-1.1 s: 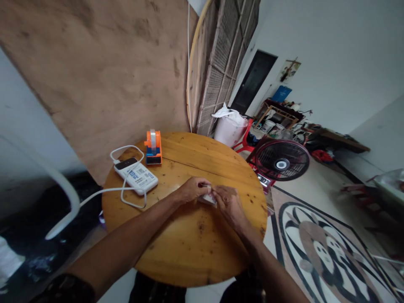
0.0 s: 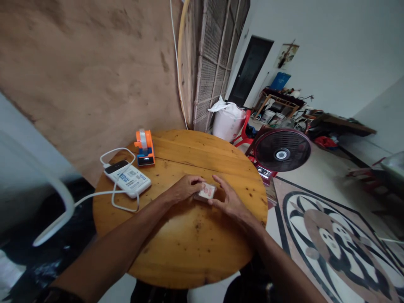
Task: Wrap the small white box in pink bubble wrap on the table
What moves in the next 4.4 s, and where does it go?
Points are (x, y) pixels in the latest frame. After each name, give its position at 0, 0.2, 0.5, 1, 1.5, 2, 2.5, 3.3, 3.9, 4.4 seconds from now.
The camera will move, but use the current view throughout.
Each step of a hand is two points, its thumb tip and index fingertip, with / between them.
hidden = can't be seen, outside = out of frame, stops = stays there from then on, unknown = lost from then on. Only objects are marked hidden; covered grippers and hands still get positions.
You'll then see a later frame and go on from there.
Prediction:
left hand: (204, 186)/(208, 187) (205, 186)/(208, 186) (205, 186)/(209, 182) (205, 187)/(211, 187) (205, 187)/(212, 187) (202, 185)/(208, 178) (201, 186)/(208, 181) (202, 197)/(206, 174) (205, 197)/(209, 173) (205, 197)/(210, 174)
right hand: (211, 200)/(215, 176) (208, 199)/(208, 182) (208, 198)/(207, 184) (209, 197)/(208, 183) (209, 196)/(208, 183) (209, 197)/(210, 182) (208, 199)/(212, 179) (210, 198)/(217, 175) (210, 197)/(213, 178) (213, 192)/(212, 185)

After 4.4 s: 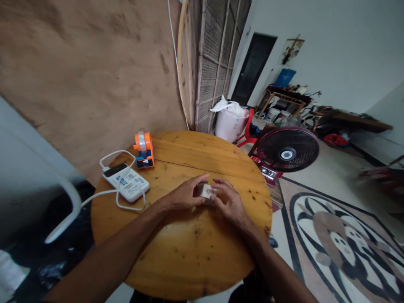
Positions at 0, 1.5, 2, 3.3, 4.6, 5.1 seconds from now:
pink bubble wrap sheet: (206, 194) (207, 195) (208, 195) (203, 187) stops
left hand: (204, 201)/(209, 176) (205, 201)/(209, 175) (203, 203)/(209, 176) (203, 195)/(203, 168) stops
right hand: (212, 196)/(211, 188) (213, 205)/(216, 181) (222, 215)/(227, 189) (208, 195)/(202, 169) (211, 187)/(207, 179) (208, 180)/(207, 182)

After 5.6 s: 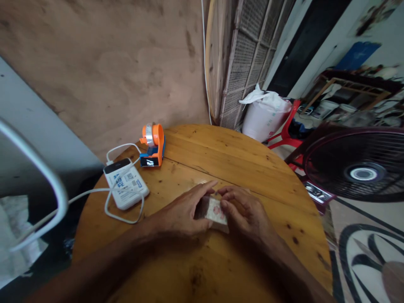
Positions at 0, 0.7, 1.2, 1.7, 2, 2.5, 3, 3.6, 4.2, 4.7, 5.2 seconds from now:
small white box with red logo: (216, 213) (214, 212) (218, 218) (218, 224) (215, 238) (214, 209) stops
pink bubble wrap sheet: (215, 214) (212, 212) (216, 215) (220, 215) (221, 220) (217, 234) (211, 235) (212, 233) (216, 207) (212, 199) (216, 190)
left hand: (209, 223)/(215, 182) (211, 223)/(217, 184) (216, 225)/(217, 184) (220, 239)/(225, 186) (224, 236)/(221, 182) (223, 218)/(224, 209) (217, 219)/(224, 202) (219, 224)/(221, 185) (213, 207)/(211, 189) (189, 180)/(184, 183) (191, 174)/(187, 169)
right hand: (224, 203)/(221, 204) (222, 211)/(219, 207) (226, 202)/(225, 204) (242, 191)/(239, 194) (247, 183)/(245, 186) (250, 177)/(247, 182) (251, 178)/(249, 181) (237, 193)/(234, 199) (246, 180)/(244, 187) (253, 180)/(254, 181) (254, 175)/(256, 181)

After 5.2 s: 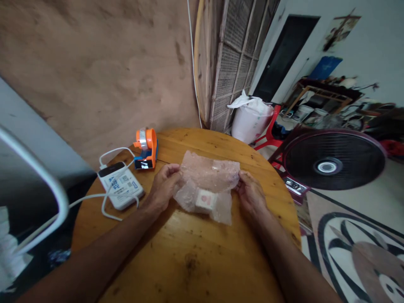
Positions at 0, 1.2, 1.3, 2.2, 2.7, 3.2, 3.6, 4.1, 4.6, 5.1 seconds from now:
small white box with red logo: (205, 201) (205, 201) (205, 201) (205, 201) (224, 188) (269, 215) stops
pink bubble wrap sheet: (207, 187) (204, 197) (204, 198) (201, 209) (199, 206) stops
left hand: (184, 173)/(180, 168) (192, 239)/(205, 241) (192, 247)/(206, 252) (206, 273)/(230, 260) (206, 277)/(226, 262) (204, 282)/(223, 262) (202, 287)/(222, 261) (191, 203)/(201, 191) (186, 211)/(198, 196) (183, 211)/(196, 200)
right hand: (239, 171)/(241, 176) (235, 173)/(235, 178) (235, 174)/(235, 179) (239, 177)/(238, 173) (225, 196)/(223, 179) (275, 223)/(277, 203) (201, 203)/(196, 195) (206, 210)/(200, 194) (209, 215)/(207, 188) (210, 225)/(209, 191)

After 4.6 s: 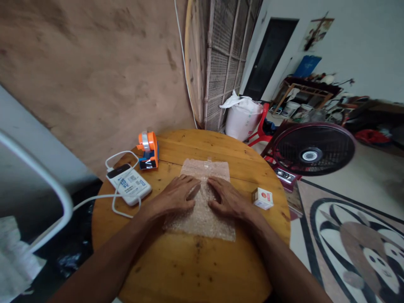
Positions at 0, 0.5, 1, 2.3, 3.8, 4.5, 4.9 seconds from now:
small white box with red logo: (263, 199) (263, 199) (263, 199) (263, 199) (263, 199) (262, 194) (205, 196)
left hand: (191, 201)/(201, 188) (189, 201)/(199, 191) (186, 199)/(199, 191) (194, 215)/(203, 190) (222, 271)/(228, 250) (216, 276)/(220, 252) (215, 274)/(220, 250)
right hand: (211, 203)/(208, 180) (212, 211)/(209, 183) (216, 215)/(212, 183) (219, 213)/(216, 181) (222, 187)/(215, 183) (262, 199)/(259, 179) (206, 204)/(197, 183)

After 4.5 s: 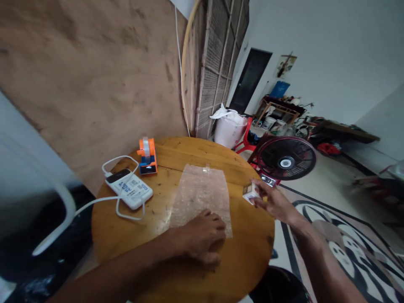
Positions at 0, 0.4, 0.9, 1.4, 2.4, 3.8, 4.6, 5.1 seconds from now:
small white box with red logo: (251, 194) (203, 197) (206, 195) (205, 197) (205, 198) (207, 199) (208, 201) (206, 203)
left hand: (219, 264)/(220, 244) (218, 263)/(220, 242) (198, 193)/(201, 195) (202, 202)/(211, 185) (202, 215)/(204, 213) (198, 215)/(204, 214) (200, 207)/(204, 208) (200, 205)/(203, 203)
right hand: (251, 198)/(249, 181) (205, 204)/(197, 186) (210, 207)/(203, 186) (213, 211)/(206, 184) (210, 206)/(204, 194) (213, 207)/(209, 198) (215, 199)/(208, 196) (213, 202)/(209, 198)

